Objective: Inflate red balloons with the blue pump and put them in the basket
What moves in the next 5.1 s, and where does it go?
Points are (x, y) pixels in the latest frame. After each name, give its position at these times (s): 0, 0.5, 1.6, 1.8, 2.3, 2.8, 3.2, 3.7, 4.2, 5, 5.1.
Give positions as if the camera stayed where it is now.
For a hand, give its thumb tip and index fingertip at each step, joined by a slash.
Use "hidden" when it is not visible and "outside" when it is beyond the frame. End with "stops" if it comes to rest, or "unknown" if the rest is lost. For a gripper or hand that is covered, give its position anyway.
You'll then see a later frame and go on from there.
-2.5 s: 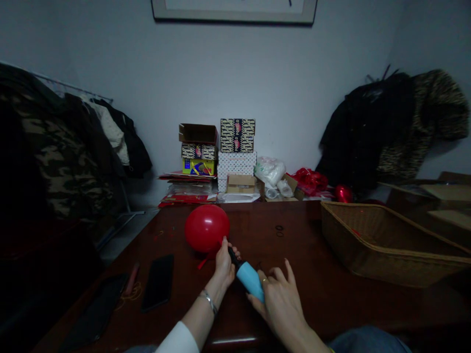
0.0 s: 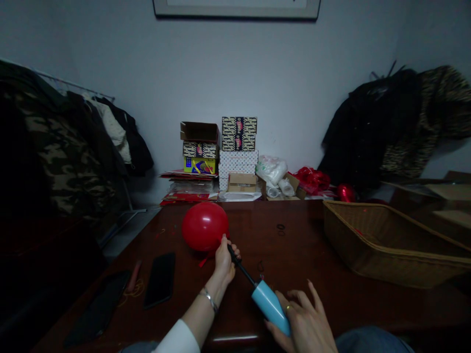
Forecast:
inflated red balloon: (205, 227) (210, 228) (208, 230) (207, 231) (207, 231) (212, 230) (213, 229) (218, 228) (232, 230) (261, 253) (258, 258)
blue hand pump: (268, 302) (254, 281) (262, 294) (271, 298) (300, 272) (305, 266) (305, 265) (310, 262) stops
left hand: (225, 233)/(229, 244) (230, 236)/(234, 247) (229, 237)/(232, 247) (226, 235)/(229, 245) (225, 237)/(227, 246) (231, 239)/(232, 249) (233, 240)/(234, 251) (235, 240)/(235, 251) (244, 239)/(243, 254) (242, 247)/(240, 237) (245, 246)/(245, 237)
right hand: (271, 322)/(272, 295) (258, 297)/(261, 278) (265, 313)/(267, 284) (276, 317)/(275, 287) (300, 282)/(308, 269) (302, 270)/(312, 263) (304, 270)/(311, 255) (311, 266)/(312, 251) (269, 254)/(272, 228) (251, 261)/(253, 228) (251, 263)/(254, 226)

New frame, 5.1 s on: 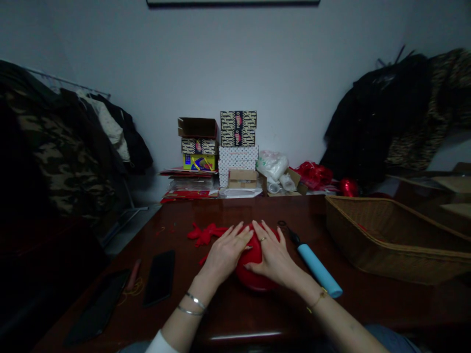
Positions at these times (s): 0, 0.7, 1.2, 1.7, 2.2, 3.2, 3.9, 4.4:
inflated red balloon: (258, 257) (253, 248) (245, 265) (243, 248) (239, 268) (234, 261) stops
small yellow rubber band: (269, 286) (269, 286) (269, 286) (269, 286) (269, 286) (269, 286) (269, 286) (262, 271)
left hand: (243, 245)/(243, 236) (240, 241)/(240, 230) (244, 244)/(251, 232) (232, 236)/(232, 228) (238, 238)/(243, 226) (235, 238)/(239, 233) stops
right hand: (250, 262)/(254, 224) (244, 259)/(248, 229) (249, 265)/(251, 223) (237, 265)/(247, 228) (238, 275)/(249, 220) (260, 263)/(264, 234) (274, 289)/(269, 283) (275, 264)/(268, 260)

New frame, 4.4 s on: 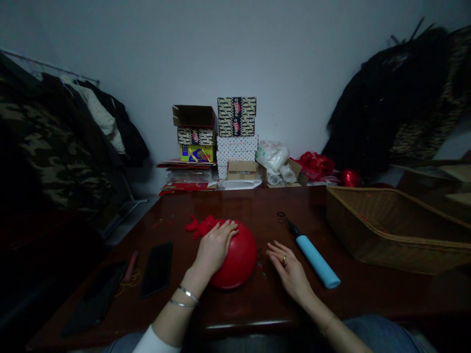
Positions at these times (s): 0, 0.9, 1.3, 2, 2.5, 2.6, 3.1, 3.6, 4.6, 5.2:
inflated red balloon: (231, 255) (231, 258) (233, 259) (234, 259) (231, 258) (233, 259) (234, 264) (233, 249) (243, 262) (247, 268)
small yellow rubber band: (258, 262) (242, 233) hidden hidden (244, 236) (241, 237) hidden hidden hidden hidden
left hand: (233, 233)/(238, 226) (234, 236)/(240, 230) (238, 239)/(245, 231) (240, 242)/(248, 234) (234, 233)/(240, 218) (233, 232)/(239, 216) (235, 234)/(242, 216) (229, 231)/(236, 220) (234, 242)/(246, 238) (236, 243)/(248, 238)
right hand: (271, 256)/(265, 252) (248, 237)/(242, 236) (250, 233)/(245, 221) (249, 226)/(248, 215) (237, 245)/(240, 222) (234, 245)/(237, 222) (230, 237)/(225, 231) (233, 240)/(226, 237) (239, 245)/(238, 251) (242, 247)/(240, 251)

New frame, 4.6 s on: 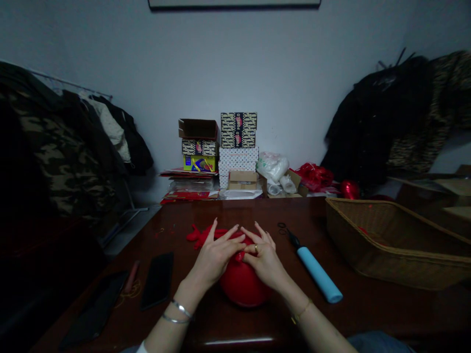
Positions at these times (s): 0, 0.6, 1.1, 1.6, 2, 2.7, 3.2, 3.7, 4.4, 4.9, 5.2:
inflated red balloon: (245, 272) (250, 278) (254, 290) (253, 290) (246, 280) (236, 282) (235, 285) (234, 283) (240, 282) (237, 293) (240, 280)
small yellow rubber band: hidden hidden hidden (247, 259) (241, 256) (235, 254) hidden hidden hidden hidden (238, 255)
left hand: (237, 251)/(249, 248) (239, 253)/(250, 248) (237, 254)/(251, 249) (240, 255)/(246, 258) (232, 262)/(234, 265) (231, 248)/(222, 257) (227, 244)/(238, 239) (240, 248)/(239, 231) (237, 247)/(247, 238) (236, 250)/(251, 245) (231, 243)/(240, 243)
right hand: (241, 255)/(240, 261) (245, 257)/(242, 261) (246, 260)/(246, 265) (245, 263)/(244, 266) (243, 259)/(239, 255) (242, 252)/(240, 251) (242, 252)/(236, 250) (243, 250)/(236, 250) (248, 248)/(243, 235) (247, 247)/(242, 245) (245, 259)/(241, 263)

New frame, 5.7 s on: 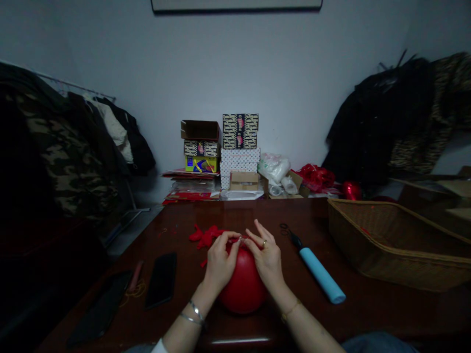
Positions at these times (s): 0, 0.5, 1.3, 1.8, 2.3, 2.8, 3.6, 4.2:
inflated red balloon: (241, 278) (242, 278) (243, 268) (240, 262) (242, 261) (248, 259) (240, 265) (241, 267)
right hand: (246, 240)/(246, 230) (238, 248)/(235, 248) (242, 248)/(240, 251) (244, 249)/(243, 250) (244, 249)/(242, 251) (244, 250)/(241, 252) (245, 247)/(240, 244) (243, 248)/(239, 248)

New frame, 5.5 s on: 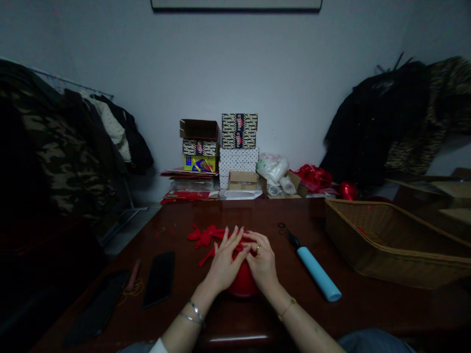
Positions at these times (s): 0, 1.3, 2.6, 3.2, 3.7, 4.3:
inflated red balloon: (241, 265) (242, 255) (275, 236) (301, 226) (310, 216) (333, 213)
left hand: (245, 248)/(244, 230) (236, 241)/(241, 228) (271, 239)/(275, 225) (297, 232)/(301, 220) (309, 223)/(314, 211) (330, 220)/(339, 209)
right hand: (245, 247)/(240, 247) (243, 290)/(253, 230) (275, 264)/(289, 222) (300, 249)/(317, 216) (314, 239)/(329, 207) (332, 237)/(355, 208)

